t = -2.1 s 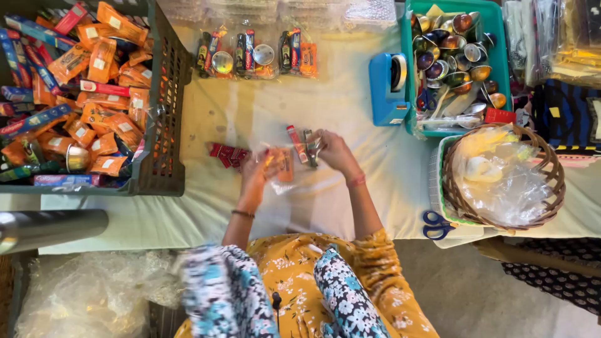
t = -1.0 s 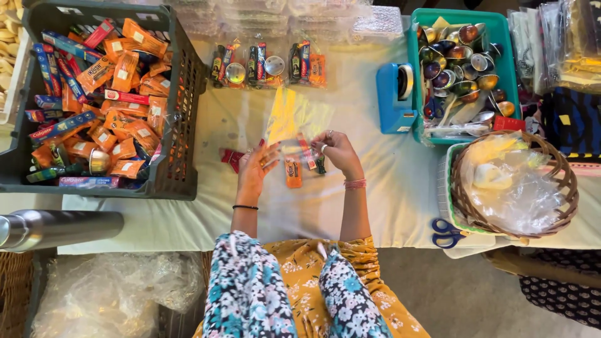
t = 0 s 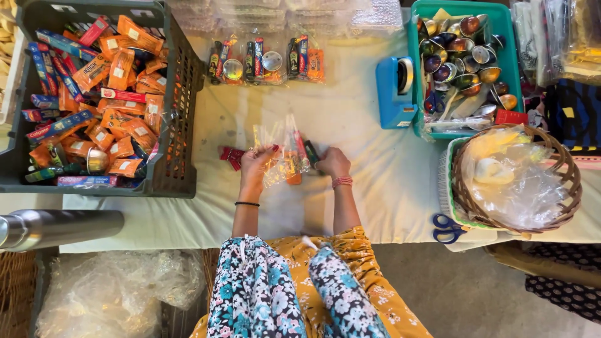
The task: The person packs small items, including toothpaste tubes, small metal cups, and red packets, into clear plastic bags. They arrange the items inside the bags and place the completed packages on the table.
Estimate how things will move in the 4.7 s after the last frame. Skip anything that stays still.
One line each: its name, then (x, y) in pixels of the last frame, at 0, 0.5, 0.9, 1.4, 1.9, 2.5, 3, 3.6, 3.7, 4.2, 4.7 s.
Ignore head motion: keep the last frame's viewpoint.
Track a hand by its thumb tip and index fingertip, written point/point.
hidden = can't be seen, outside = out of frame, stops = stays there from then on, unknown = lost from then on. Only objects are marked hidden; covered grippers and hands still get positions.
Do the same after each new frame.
clear plastic bag: (280, 150) (288, 153) (291, 157) (291, 157) (293, 169) (302, 178) (306, 174) (301, 181) (302, 180) (300, 152) (280, 145)
small dark green bottle: (313, 154) (347, 116) (324, 122) (318, 138) (328, 142) (310, 151) (302, 147) (285, 180) (285, 180) (282, 152) (259, 151)
left hand: (274, 147)/(274, 147) (287, 154)/(283, 148) (294, 157)/(290, 153) (289, 155)/(287, 151) (291, 154)/(303, 158) (303, 161)/(311, 158) (302, 162)/(307, 164) (297, 160)/(300, 158) (295, 158)/(298, 146) (293, 162)/(294, 161) (275, 153)/(271, 151)
right hand: (317, 165)/(324, 160) (353, 120)/(354, 111) (336, 128)/(332, 121) (333, 144)/(327, 128) (342, 142)/(338, 130) (318, 143)/(321, 127) (320, 135)/(325, 125) (291, 150)/(290, 147) (288, 153)/(287, 151) (310, 134)/(316, 135) (305, 164)/(312, 158)

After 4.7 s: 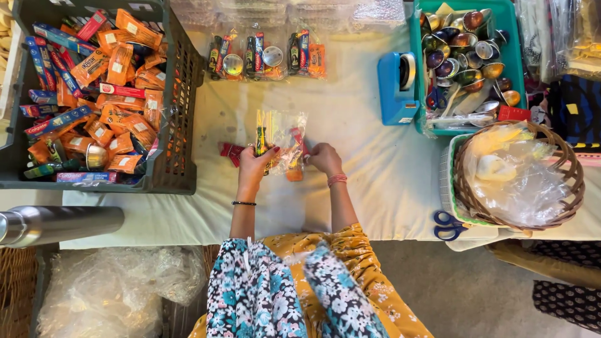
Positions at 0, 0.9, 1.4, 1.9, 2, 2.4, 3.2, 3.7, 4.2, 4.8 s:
clear plastic bag: (281, 141) (302, 147) (302, 155) (309, 158) (309, 161) (304, 157) (269, 139) (276, 142) (294, 154) (298, 163)
small dark green bottle: (260, 146) (282, 147) (288, 151) (290, 157) (290, 160) (287, 157) (260, 153) (264, 154) (278, 160) (281, 165)
red and blue toothpaste box: (300, 144) (365, 116) (321, 144) (303, 155) (300, 157) (294, 157) (269, 151) (271, 156) (288, 166) (292, 169)
orange soap packet: (294, 168) (294, 168) (294, 168) (294, 168) (294, 168) (294, 168) (294, 168) (317, 152) (339, 109) (313, 148)
left hand: (276, 149)/(272, 147) (296, 158)/(289, 152) (299, 163)/(296, 155) (297, 160)/(301, 153) (297, 161)/(300, 155) (301, 163)/(299, 151) (275, 146)/(273, 139) (281, 149)/(280, 145) (295, 159)/(292, 153) (298, 162)/(298, 155)
right hand: (306, 159)/(313, 154) (346, 123)/(398, 83) (333, 125)/(330, 104) (330, 130)/(324, 116) (326, 131)/(322, 117) (314, 132)/(318, 127) (300, 146)/(309, 146) (328, 145)/(325, 137) (353, 109)/(363, 102) (320, 141)/(317, 134)

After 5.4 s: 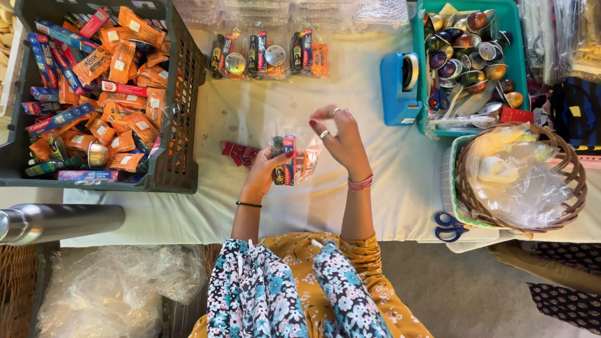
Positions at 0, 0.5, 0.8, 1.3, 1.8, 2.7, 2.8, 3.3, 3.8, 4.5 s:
clear plastic bag: (296, 158) (286, 145) (288, 142) (295, 149) (301, 147) (291, 133) (283, 130) (227, 78) (228, 57) (227, 46)
small dark green bottle: (278, 160) (271, 156) (272, 156) (280, 155) (293, 154) (276, 141) (268, 138) (212, 82) (213, 53) (214, 40)
red and blue toothpaste box: (289, 161) (281, 151) (283, 152) (290, 152) (301, 147) (288, 142) (279, 138) (222, 76) (222, 54) (226, 37)
orange soap packet: (308, 160) (301, 152) (300, 151) (307, 154) (316, 147) (303, 139) (293, 135) (236, 79) (236, 61) (241, 53)
left hand: (289, 154)/(293, 147) (269, 144)/(276, 139) (274, 142)/(279, 139) (275, 137)/(286, 130) (286, 154)/(288, 127) (294, 152)/(290, 139) (282, 150)/(282, 137) (230, 96)/(233, 92) (228, 65)/(220, 56) (242, 59)/(230, 36)
right hand: (311, 126)/(314, 124) (313, 150)/(313, 141) (313, 148)/(316, 143) (313, 134)/(314, 137) (315, 136)/(316, 137) (313, 148)/(310, 141) (306, 145)/(306, 139) (329, 133)/(322, 128) (328, 139)/(323, 135) (327, 137)/(321, 133)

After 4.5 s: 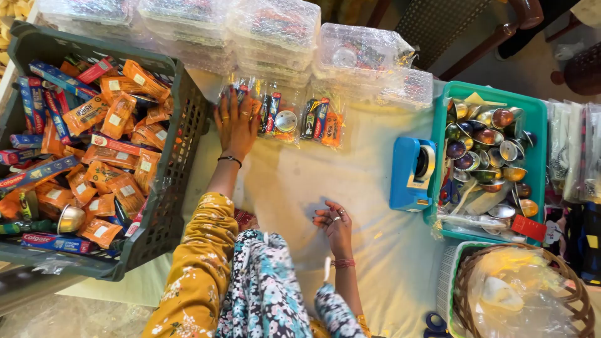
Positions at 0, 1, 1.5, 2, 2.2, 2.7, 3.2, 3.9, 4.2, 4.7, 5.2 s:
clear plastic bag: (240, 101) (241, 116) stops
small dark green bottle: (226, 94) (226, 113) stops
red and blue toothpaste box: (240, 92) (237, 114) stops
orange soap packet: (254, 111) (251, 123) stops
small dark green bottle: hidden hidden hidden hidden hidden hidden (137, 178) (310, 214) (320, 219) (322, 215) (324, 215)
red and blue toothpaste box: (38, 175) (38, 175) (38, 175) (38, 175) (38, 175) (38, 175) (38, 175) (38, 175) (38, 175) (53, 152) (190, 194)
small metal cup: (71, 219) (71, 219) (71, 219) (71, 219) (71, 219) (71, 219) (71, 219) (71, 219) (90, 224) (127, 233) (173, 245)
right hand: (333, 209)/(327, 202) (335, 208)/(330, 203) (341, 205)/(337, 202) (336, 210)/(333, 205) (335, 210)/(331, 205) (334, 213)/(330, 208) (326, 214)/(321, 207) (299, 227)/(301, 230) (308, 223)/(318, 235) stops

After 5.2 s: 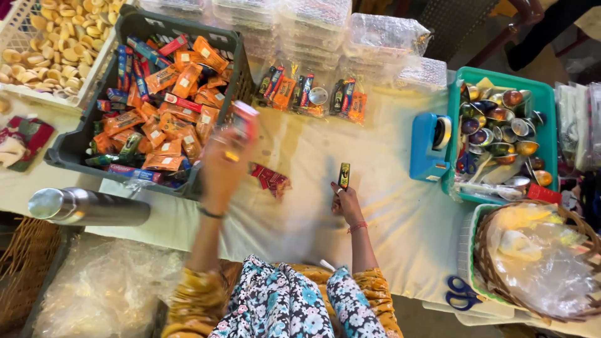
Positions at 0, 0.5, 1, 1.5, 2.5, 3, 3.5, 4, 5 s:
small dark green bottle: (344, 177) (345, 178) (343, 185) (349, 203) stops
red and blue toothpaste box: (242, 124) (324, 189) stops
small metal cup: (231, 153) (313, 192) (313, 192) (313, 192) (313, 192) (313, 192) (313, 192) (313, 192) hidden
strip of red packets: (269, 179) (262, 174) (265, 158) (337, 161) (321, 162) (328, 151) (338, 157) (331, 162) (331, 150)
left hand: (252, 143)/(239, 141) (297, 179)/(295, 167) (262, 159)/(259, 161) (326, 161)/(333, 164) (305, 153)/(315, 150) (311, 155)/(310, 155) (328, 169)/(314, 155) (323, 169)/(317, 151) (322, 145)/(324, 140)
right hand: (332, 183)/(339, 193) (334, 183)/(338, 193) (332, 192)/(341, 205) (363, 152)/(349, 148) (335, 162)/(336, 157) (339, 165)/(342, 161) (358, 156)/(362, 149) (345, 162)/(357, 142) (337, 166)/(331, 144)

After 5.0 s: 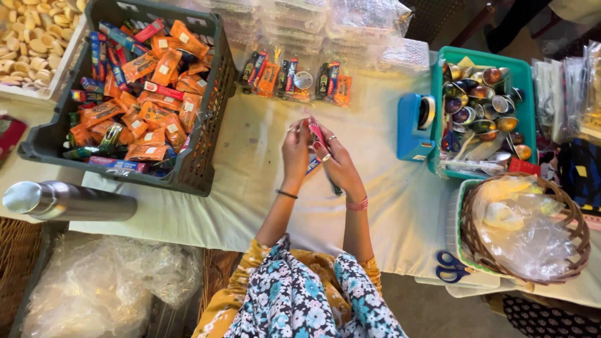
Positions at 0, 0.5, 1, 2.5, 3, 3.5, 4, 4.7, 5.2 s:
strip of red packets: (316, 134) (312, 133) (324, 122) (311, 130) (310, 134) (312, 133) (318, 129) (310, 132) (321, 143)
left hand: (306, 129)/(308, 125) (310, 137)/(314, 126) (318, 144)/(318, 130) (304, 148)/(304, 130) (301, 141)/(301, 126) (304, 142)/(304, 130) (309, 146)/(311, 131) (296, 144)/(302, 136) (319, 152)/(309, 139)
right hand: (322, 147)/(315, 126) (307, 155)/(306, 128) (319, 149)/(328, 118) (301, 152)/(314, 121) (306, 159)/(314, 129) (309, 155)/(318, 129) (319, 151)/(324, 125) (312, 160)/(310, 142) (332, 143)/(331, 134)

